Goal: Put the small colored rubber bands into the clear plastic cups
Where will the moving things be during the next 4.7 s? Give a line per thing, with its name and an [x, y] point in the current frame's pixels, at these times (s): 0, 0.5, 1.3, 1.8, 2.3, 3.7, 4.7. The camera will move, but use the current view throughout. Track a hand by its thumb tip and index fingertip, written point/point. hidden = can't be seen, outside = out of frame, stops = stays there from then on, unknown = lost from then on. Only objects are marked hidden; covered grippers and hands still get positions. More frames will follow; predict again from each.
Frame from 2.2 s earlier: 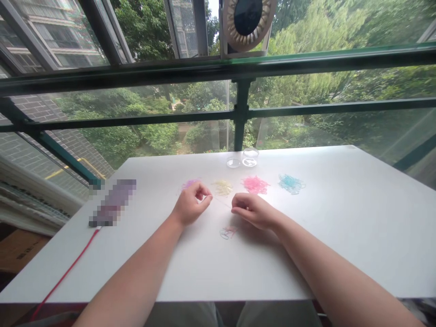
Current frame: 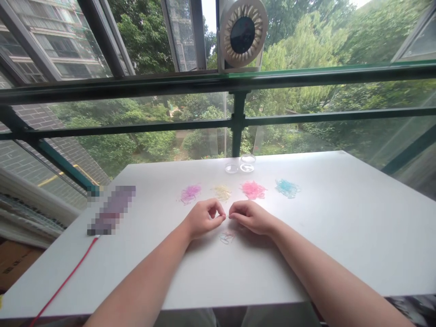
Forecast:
teal rubber band: [228, 217] [228, 215] [304, 192] [291, 184] hidden hidden hidden
left hand: [223, 218]/[222, 217] [222, 219]/[220, 217] [224, 218]/[221, 216] [223, 214]/[216, 213] [216, 208]/[206, 214] [225, 227]/[225, 229] [219, 224]/[226, 222]
right hand: [232, 217]/[233, 221] [230, 214]/[232, 217] [303, 192]/[301, 193] [293, 184]/[290, 181] [286, 168]/[286, 165] [231, 226]/[231, 228] [233, 217]/[234, 219]

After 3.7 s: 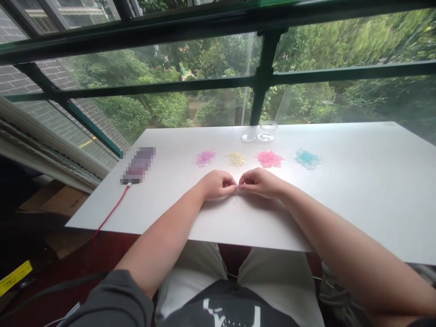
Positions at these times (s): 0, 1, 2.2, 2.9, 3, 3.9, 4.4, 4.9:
pink rubber band: [238, 188] [240, 181] [243, 179] [241, 171] [242, 169] [240, 177] [245, 168] [241, 175]
left hand: [236, 189]/[235, 191] [230, 186]/[237, 185] [239, 177]/[240, 180] [229, 170]/[229, 173] [227, 168]/[226, 171] [239, 177]/[236, 179] stops
right hand: [241, 188]/[241, 190] [244, 180]/[245, 182] [245, 178]/[249, 181] [252, 172]/[259, 176] [256, 170]/[262, 174] [241, 179]/[244, 179] [251, 166]/[255, 170] [244, 174]/[247, 177]

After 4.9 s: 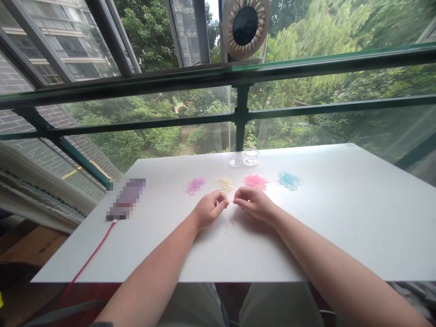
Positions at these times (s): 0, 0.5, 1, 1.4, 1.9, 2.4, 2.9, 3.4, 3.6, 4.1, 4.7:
pink rubber band: [231, 202] [232, 208] [245, 186] [253, 182] hidden hidden hidden hidden hidden hidden hidden
left hand: [228, 203]/[226, 207] [230, 215]/[228, 219] [229, 209]/[229, 207] [230, 213]/[230, 211] [229, 213]/[231, 210] [228, 215]/[234, 213] [232, 218]/[236, 218] [231, 217]/[233, 219] [231, 216]/[234, 214] [233, 214]/[234, 214] [227, 210]/[230, 210]
right hand: [234, 201]/[237, 203] [234, 206]/[236, 207] [248, 186]/[246, 188] [257, 181]/[253, 180] [257, 183]/[255, 173] [264, 179]/[256, 178] [247, 212]/[243, 212] [243, 214]/[241, 216] [245, 212]/[243, 214] [243, 210]/[241, 212] [244, 214]/[243, 216]

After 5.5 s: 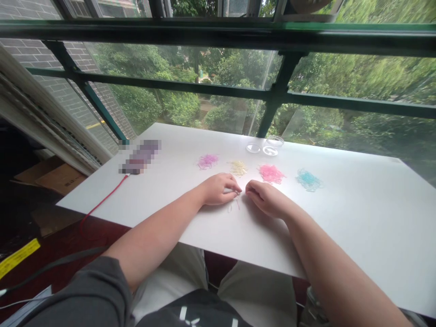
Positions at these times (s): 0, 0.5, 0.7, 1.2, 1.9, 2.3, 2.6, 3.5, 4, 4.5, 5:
pink rubber band: [244, 193] [245, 191] [244, 191] [251, 182] [243, 175] [244, 177] [243, 179] [248, 179] [251, 179] [242, 183] [240, 182]
left hand: [236, 195]/[242, 194] [237, 199]/[239, 199] [236, 195]/[240, 194] [249, 180]/[248, 181] [242, 176]/[242, 179] [242, 176]/[244, 175] [243, 179]/[243, 181] [243, 181]/[242, 184] [243, 185]/[243, 189] [240, 178]/[240, 182] [238, 173]/[237, 176]
right hand: [251, 193]/[248, 196] [251, 191]/[250, 194] [250, 188]/[251, 194] [255, 178]/[257, 184] [243, 173]/[247, 175] [243, 178]/[246, 181] [245, 181]/[246, 184] [252, 177]/[254, 180] [254, 177]/[255, 180] [246, 186]/[246, 188] [245, 190]/[244, 192]

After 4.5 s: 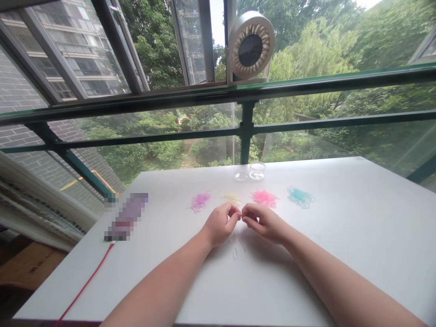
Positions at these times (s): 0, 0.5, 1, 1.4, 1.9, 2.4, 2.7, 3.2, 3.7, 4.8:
right hand: [246, 221]/[247, 222] [245, 225]/[246, 228] [251, 207]/[253, 210] [248, 215]/[248, 217] [248, 214]/[249, 215] [248, 219]/[248, 221] [248, 220]/[248, 222] [246, 222]/[245, 221] [243, 220]/[245, 221] [244, 215]/[244, 215]

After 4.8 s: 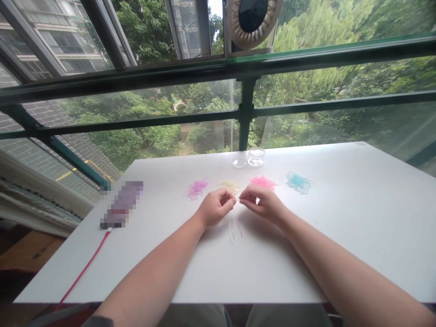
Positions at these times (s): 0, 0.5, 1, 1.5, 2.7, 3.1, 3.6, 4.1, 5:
pink rubber band: [238, 201] [243, 195] [261, 182] [262, 182] hidden hidden hidden hidden hidden
small colored rubber band: hidden hidden hidden hidden [244, 222] [244, 212] [242, 210] [243, 208] [240, 205]
left hand: [235, 202]/[233, 204] [234, 201]/[233, 202] [235, 207]/[234, 208] [235, 206]/[234, 207] [238, 227]/[244, 225] [243, 229]/[244, 231] [240, 208]/[241, 208] [242, 210]/[241, 208] [238, 207]/[239, 207]
right hand: [242, 201]/[242, 202] [248, 195]/[248, 198] [265, 182]/[262, 183] [265, 181]/[261, 182] [254, 218]/[246, 222] [250, 211]/[248, 216] [245, 214]/[249, 216] [246, 209]/[247, 211] [244, 208]/[246, 210]

